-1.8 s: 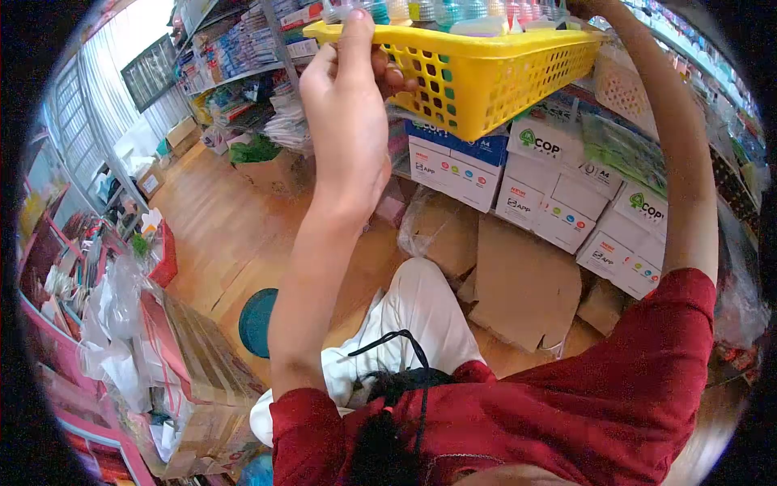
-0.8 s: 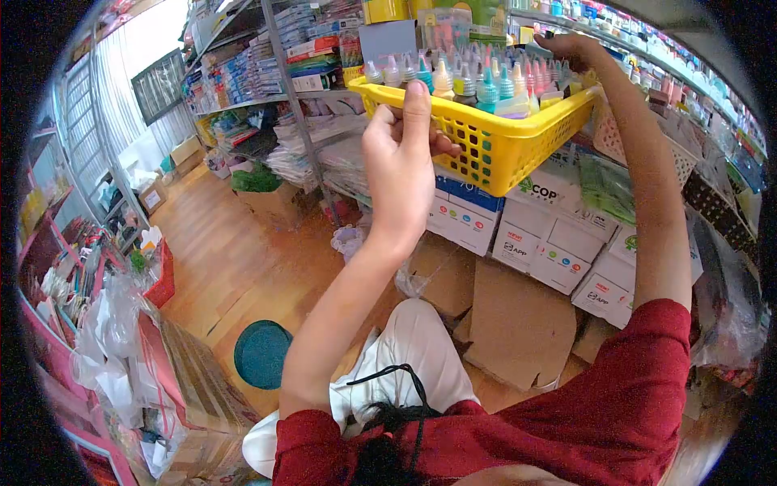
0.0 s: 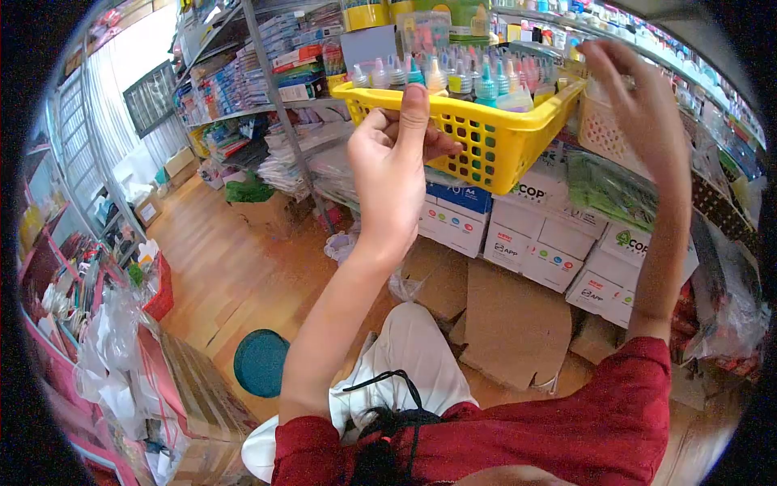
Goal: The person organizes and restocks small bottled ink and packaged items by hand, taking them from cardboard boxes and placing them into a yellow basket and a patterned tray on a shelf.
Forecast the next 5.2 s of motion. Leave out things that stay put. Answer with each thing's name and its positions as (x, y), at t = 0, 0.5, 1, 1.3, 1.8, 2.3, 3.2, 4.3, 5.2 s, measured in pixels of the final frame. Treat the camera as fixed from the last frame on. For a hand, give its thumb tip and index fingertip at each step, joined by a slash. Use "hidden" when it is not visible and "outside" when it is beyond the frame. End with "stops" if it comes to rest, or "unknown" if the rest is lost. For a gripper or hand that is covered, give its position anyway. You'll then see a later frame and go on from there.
yellow plastic basket of ink bottles: (467, 122) (491, 120) (515, 106) (509, 106) (512, 104) (513, 98) (505, 95) (514, 99) (520, 98)
left hand: (416, 88)/(430, 121) (461, 80)/(470, 116) (499, 71)/(503, 101) (498, 75)/(502, 99) (506, 75)/(509, 94) (523, 72)/(523, 89) (522, 68)/(523, 88) (502, 99)/(505, 67) (504, 89)/(504, 69)
right hand: (587, 54)/(589, 47) (521, 144)/(569, 82) (541, 130)/(593, 93) (537, 126)/(587, 92) (541, 120)/(583, 87) (554, 116)/(586, 83) (552, 113)/(581, 90) stops

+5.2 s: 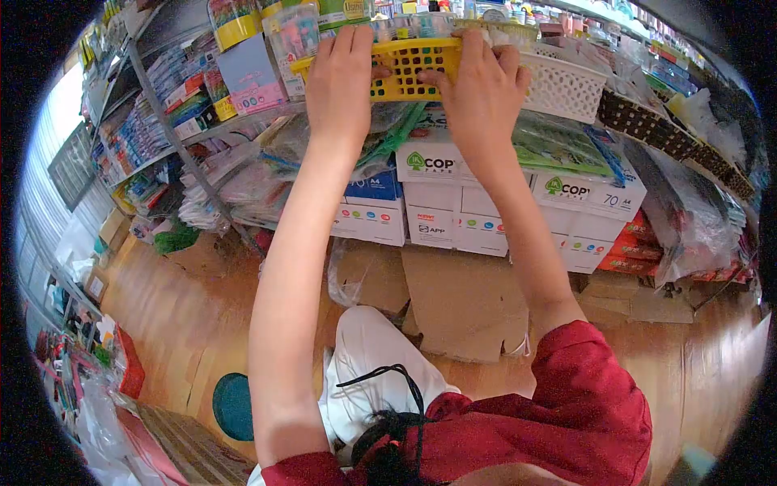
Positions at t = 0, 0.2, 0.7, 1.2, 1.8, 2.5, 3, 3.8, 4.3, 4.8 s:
yellow plastic basket of ink bottles: (391, 68) (391, 68) (398, 68) (395, 71) (394, 70) (405, 81) hidden hidden hidden hidden
dark brown woven tray: (631, 118) (631, 118) (631, 118) (651, 126) (671, 164) (667, 298) (541, 377) (512, 367) (497, 372) (467, 368)
bunch of small clear packets: hidden hidden (643, 88) (642, 81) (660, 114) (668, 285) (543, 374) (521, 378) (507, 377) (470, 373)
left hand: (372, 63)/(366, 42) (372, 62)/(364, 38) (391, 88)/(365, 36) (383, 99)/(366, 41) (376, 99)/(366, 42) (384, 121)/(351, 77) (440, 335)/(472, 302) (463, 412)/(450, 391) (461, 410)/(447, 403) (432, 405)/(427, 395)
right hand: (428, 70)/(465, 41) (431, 72)/(465, 39) (631, 119)/(652, 95) (638, 132)/(659, 102) (660, 186)/(686, 156) (651, 350)/(671, 349) (581, 413)/(581, 419) (578, 382)/(581, 387) (567, 351)/(570, 349) (542, 337)/(538, 335)

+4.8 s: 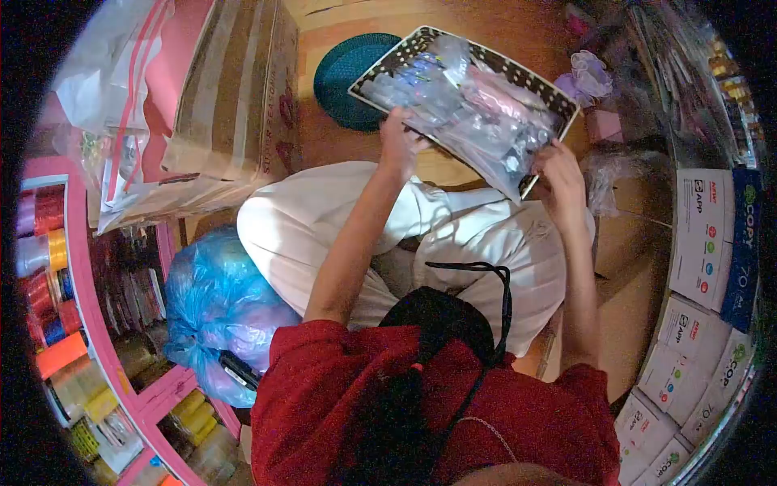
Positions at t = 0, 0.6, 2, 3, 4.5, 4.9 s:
dark brown woven tray: (465, 112) (419, 72) (385, 50) (419, 13) (504, 117) (507, 154)
bunch of small clear packets: (461, 109) (416, 69) (351, 65) (365, 73) (364, 78) (371, 75)
left hand: (406, 108)/(414, 107) (357, 92)/(357, 110) (341, 78)/(331, 60) (355, 87)/(344, 80) (366, 99)/(356, 91) (399, 133)/(398, 115)
right hand: (540, 174)/(539, 167) (474, 72)/(449, 66) (433, 12)/outside outside (625, 150)/(600, 120) (591, 206)/(585, 181)

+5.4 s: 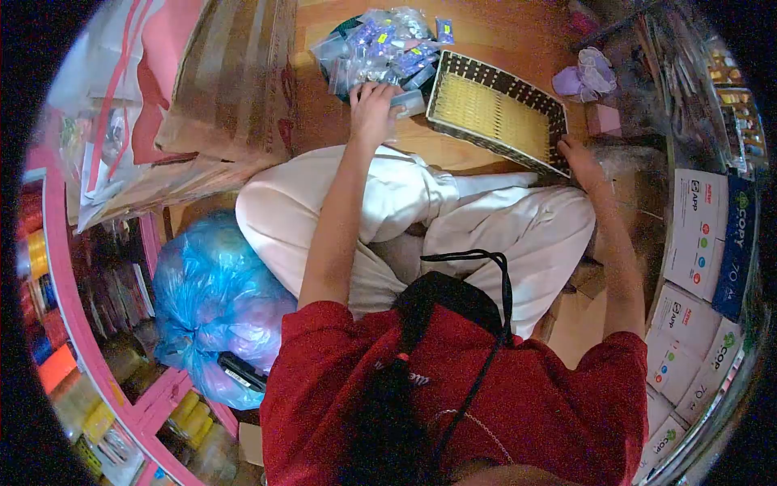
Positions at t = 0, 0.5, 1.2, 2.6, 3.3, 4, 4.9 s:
dark brown woven tray: (498, 113) (503, 113) (501, 121) (501, 130) (498, 128) (497, 124) (495, 122)
small clear box of white beads: (408, 103) (420, 107) hidden (392, 79) stops
clear zip bag of dark beads: hidden hidden (377, 126) (469, 125) (472, 119) (452, 103) (454, 102)
left hand: (401, 108)/(399, 93) (412, 111)/(406, 95) (393, 69)/(388, 56) (446, 141)/(439, 139) (448, 142)/(436, 128) (443, 148)/(433, 130) (440, 150)/(432, 131)
right hand: (563, 150)/(559, 141) (508, 166)/(516, 146) (477, 159)/(486, 154) (480, 145)/(481, 134) (472, 129)/(477, 130) (461, 112)/(472, 106) (423, 52)/(453, 52)

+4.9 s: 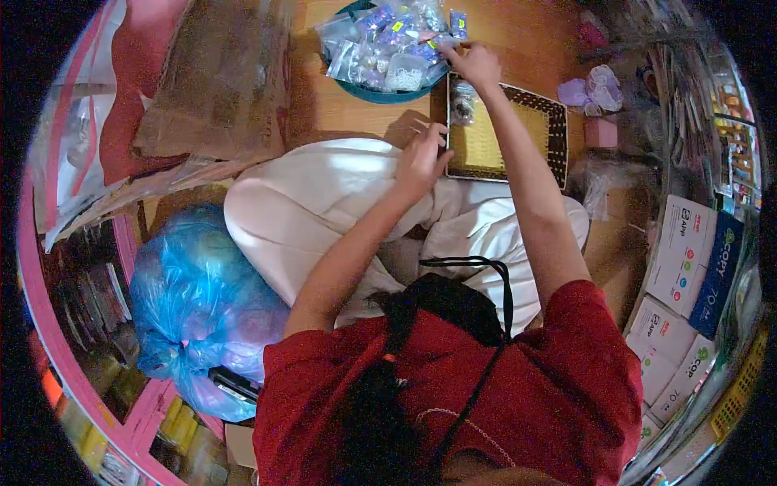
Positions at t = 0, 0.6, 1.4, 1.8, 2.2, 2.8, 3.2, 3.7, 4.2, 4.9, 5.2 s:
small purple packet with yellow label: (430, 45) (432, 42) (456, 144) (455, 145) (456, 129) (455, 133) (456, 132) (457, 131) (460, 129) hidden hidden
small purple packet with yellow label: (458, 23) (458, 23) (458, 23) (458, 23) (458, 23) (457, 22) (499, 28) (474, 147) (470, 151) (468, 142) (467, 140)
left hand: (448, 154)/(443, 134) (448, 154)/(444, 132) (449, 151)/(443, 133) (449, 151)/(442, 130) (465, 167)/(461, 147) (462, 171)/(455, 166) (465, 169)/(457, 166) (464, 165)/(458, 158) (461, 165)/(470, 146) (462, 165)/(462, 158) (463, 164)/(467, 153)
right hand: (441, 48)/(469, 52) (426, 45)/(448, 37) (456, 138)/(470, 132) (456, 143)/(474, 130) (475, 152)/(467, 137) (459, 30)/(469, 31) (491, 39)/(496, 41) (479, 162)/(487, 155) (472, 158)/(480, 151) (456, 80)/(463, 66) (413, 77)/(418, 54)

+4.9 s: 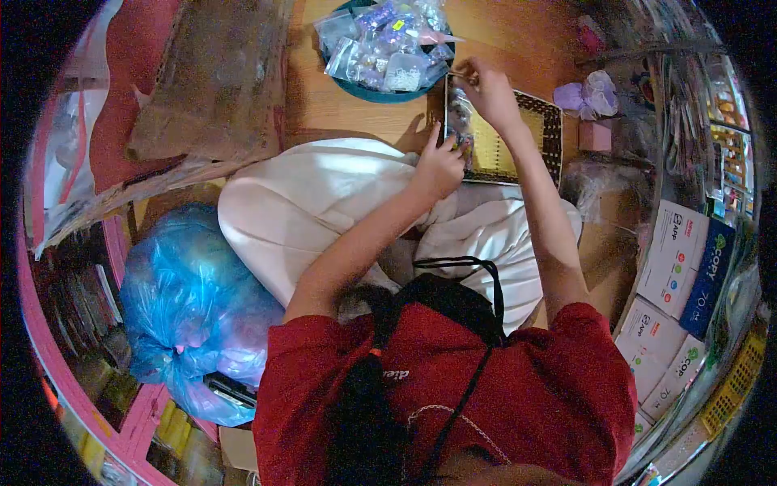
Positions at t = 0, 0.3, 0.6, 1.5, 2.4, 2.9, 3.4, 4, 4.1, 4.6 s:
small clear box of white beads: (404, 73) (406, 72) (431, 55) (488, 111) hidden hidden hidden hidden hidden hidden
small clear box of blue beads: hidden hidden hidden hidden (470, 70) (496, 111) (493, 108) (490, 103) stops
left hand: (459, 167)/(458, 160) (459, 165)/(464, 155) (455, 170)/(452, 162) (461, 166)/(468, 155) (459, 171)/(461, 160) (458, 171)/(469, 154) (457, 170)/(469, 156) (459, 170)/(466, 156) (471, 160)/(477, 137) (458, 171)/(464, 155)
right hand: (456, 81)/(464, 68) (413, 77)/(419, 54) (439, 64)/(451, 47) (493, 118)/(508, 122) (476, 79)/(491, 61) (502, 126)/(509, 98) (495, 127)/(498, 95) (379, 72)/(397, 24) (361, 71)/(381, 24) (400, 45)/(411, 30)

